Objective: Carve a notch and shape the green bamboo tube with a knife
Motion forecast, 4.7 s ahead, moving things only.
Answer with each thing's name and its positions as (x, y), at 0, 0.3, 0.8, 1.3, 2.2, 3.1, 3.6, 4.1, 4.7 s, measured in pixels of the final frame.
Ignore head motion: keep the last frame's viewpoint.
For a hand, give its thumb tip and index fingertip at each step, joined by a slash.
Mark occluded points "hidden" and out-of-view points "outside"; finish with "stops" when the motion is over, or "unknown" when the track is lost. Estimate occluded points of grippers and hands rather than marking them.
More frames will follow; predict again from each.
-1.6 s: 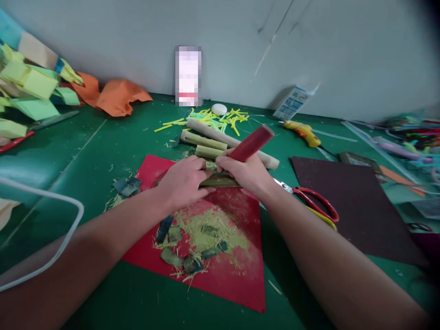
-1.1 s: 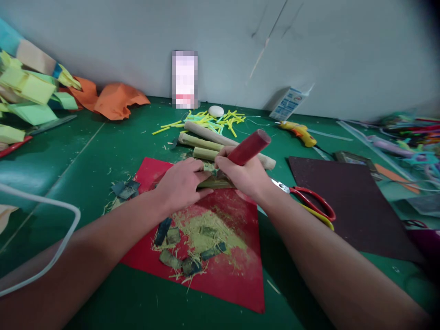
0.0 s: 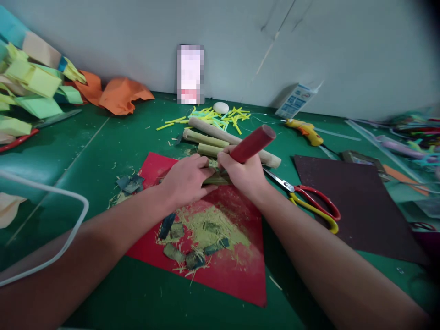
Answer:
red-handled carving knife: (246, 148) (247, 148) (226, 154) (235, 141) (238, 150) (257, 142) (261, 144) (253, 145) (241, 142)
right hand: (220, 158)/(227, 165) (220, 158)/(227, 166) (211, 161)/(220, 170) (219, 158)/(225, 163) (218, 158)/(229, 168) (225, 150)/(230, 148) (229, 144)/(230, 142) (221, 154)/(229, 160) (219, 158)/(226, 165)

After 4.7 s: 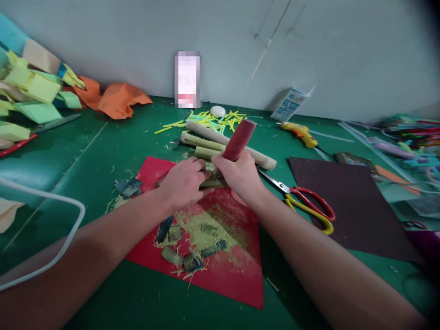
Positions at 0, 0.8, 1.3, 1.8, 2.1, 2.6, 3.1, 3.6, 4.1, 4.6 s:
red-handled carving knife: (236, 146) (246, 140) (248, 135) (247, 154) (245, 157) (237, 159) (239, 151) (243, 153) (250, 152) (241, 155)
right hand: (215, 161)/(222, 168) (224, 160)/(221, 157) (219, 150)/(228, 155) (216, 155)/(222, 159) (215, 158)/(221, 162) (211, 161)/(215, 168) (211, 159)/(218, 166) (213, 159)/(219, 165) (219, 152)/(223, 163) (212, 157)/(217, 166)

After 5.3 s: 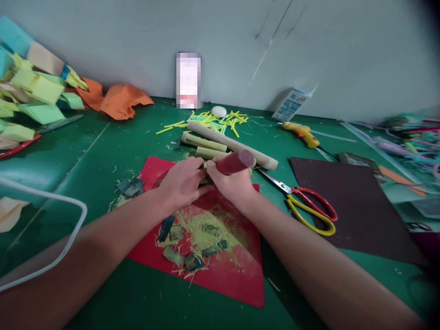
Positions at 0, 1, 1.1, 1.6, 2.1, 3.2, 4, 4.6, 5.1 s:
red-handled carving knife: (230, 164) (234, 148) (235, 149) (272, 148) (261, 192) (256, 188) (257, 188) (257, 197) (245, 215)
green bamboo tube: (206, 179) (211, 180) (211, 180) (213, 179) stops
right hand: (209, 164)/(216, 174) (211, 161)/(220, 168) (210, 160)/(219, 167) (244, 138)/(237, 150) (239, 195)/(232, 180) (234, 192)/(228, 180) (251, 192)/(246, 180) (248, 201)/(239, 184) (244, 221)/(236, 197)

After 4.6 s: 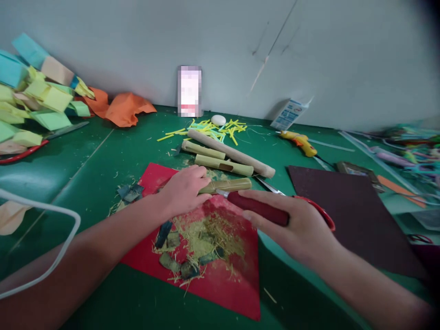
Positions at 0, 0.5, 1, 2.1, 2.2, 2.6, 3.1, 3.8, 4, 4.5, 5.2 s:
red-handled carving knife: (252, 205) (241, 223) (234, 226) (247, 213) (247, 214) (246, 212) (246, 214) (245, 215) (246, 215) (246, 220) (246, 229)
green bamboo tube: (213, 187) (214, 187) (213, 187) (213, 186) (213, 187) (212, 187) (213, 187) (213, 188) (214, 187) (214, 191) (216, 195)
left hand: (210, 194)/(206, 188) (211, 194)/(207, 187) (211, 194)/(206, 188) (210, 193)/(206, 187) (210, 192)/(206, 187) (210, 193)/(207, 186) (210, 194)/(209, 186) (209, 194)/(208, 187) (209, 193)/(208, 186) (212, 198)/(214, 190) (216, 202)/(216, 196)
right hand: (244, 208)/(236, 192) (240, 229)/(233, 205) (239, 233)/(228, 206) (253, 222)/(233, 195) (252, 222)/(233, 195) (251, 221)/(234, 195) (250, 221)/(233, 196) (252, 224)/(233, 196) (250, 222)/(233, 196) (248, 224)/(233, 201) (247, 232)/(233, 208)

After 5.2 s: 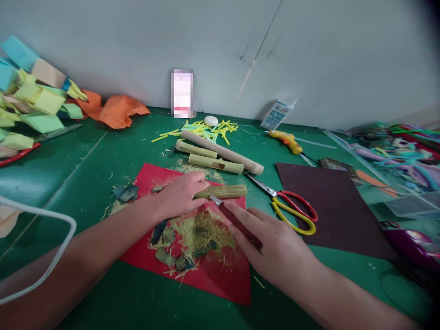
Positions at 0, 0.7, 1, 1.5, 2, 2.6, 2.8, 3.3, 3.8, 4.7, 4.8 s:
red-handled carving knife: (236, 222) (229, 223) (231, 222) (231, 225) (227, 225) (225, 223) (230, 226) (235, 226) (253, 213) (254, 169) (253, 169)
green bamboo tube: (209, 192) (207, 190) (207, 186) (203, 190) (201, 190) (200, 190) (202, 188) (207, 191) (204, 187) (208, 191) (208, 191)
left hand: (209, 199)/(209, 193) (206, 197)/(205, 190) (205, 192)/(202, 186) (190, 194)/(194, 193) (194, 197)/(196, 195) (195, 196)/(196, 194) (201, 194)/(198, 189) (211, 199)/(213, 192) (203, 193)/(203, 182) (210, 195)/(204, 178) (210, 191)/(205, 171)
right hand: (237, 224)/(224, 203) (232, 231)/(222, 207) (233, 227)/(223, 202) (233, 232)/(222, 206) (229, 228)/(219, 203) (228, 230)/(218, 204) (231, 232)/(221, 204) (235, 232)/(226, 203) (258, 212)/(241, 200) (252, 173)/(247, 160) (250, 172)/(245, 159)

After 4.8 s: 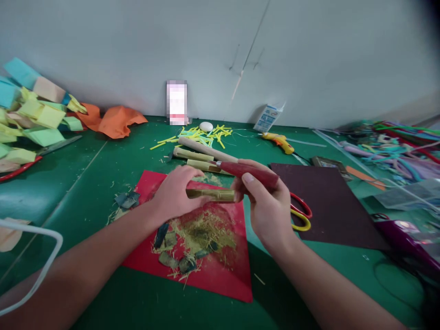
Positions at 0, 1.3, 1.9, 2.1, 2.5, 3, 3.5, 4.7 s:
red-handled carving knife: (245, 171) (169, 185) (174, 187) (173, 189) (178, 188) (177, 180) (185, 182) (182, 181)
left hand: (208, 194)/(202, 176) (189, 175)/(190, 168) (197, 180)/(196, 188) (198, 182)/(196, 191) (204, 184)/(195, 194) (198, 179)/(193, 190) (205, 181)/(196, 193) (201, 181)/(193, 192)
right hand: (243, 174)/(238, 162) (210, 199)/(209, 194) (201, 203)/(202, 196) (200, 203)/(202, 197) (199, 200)/(203, 199) (196, 202)/(199, 197) (197, 200)/(199, 195) (198, 197)/(201, 198)

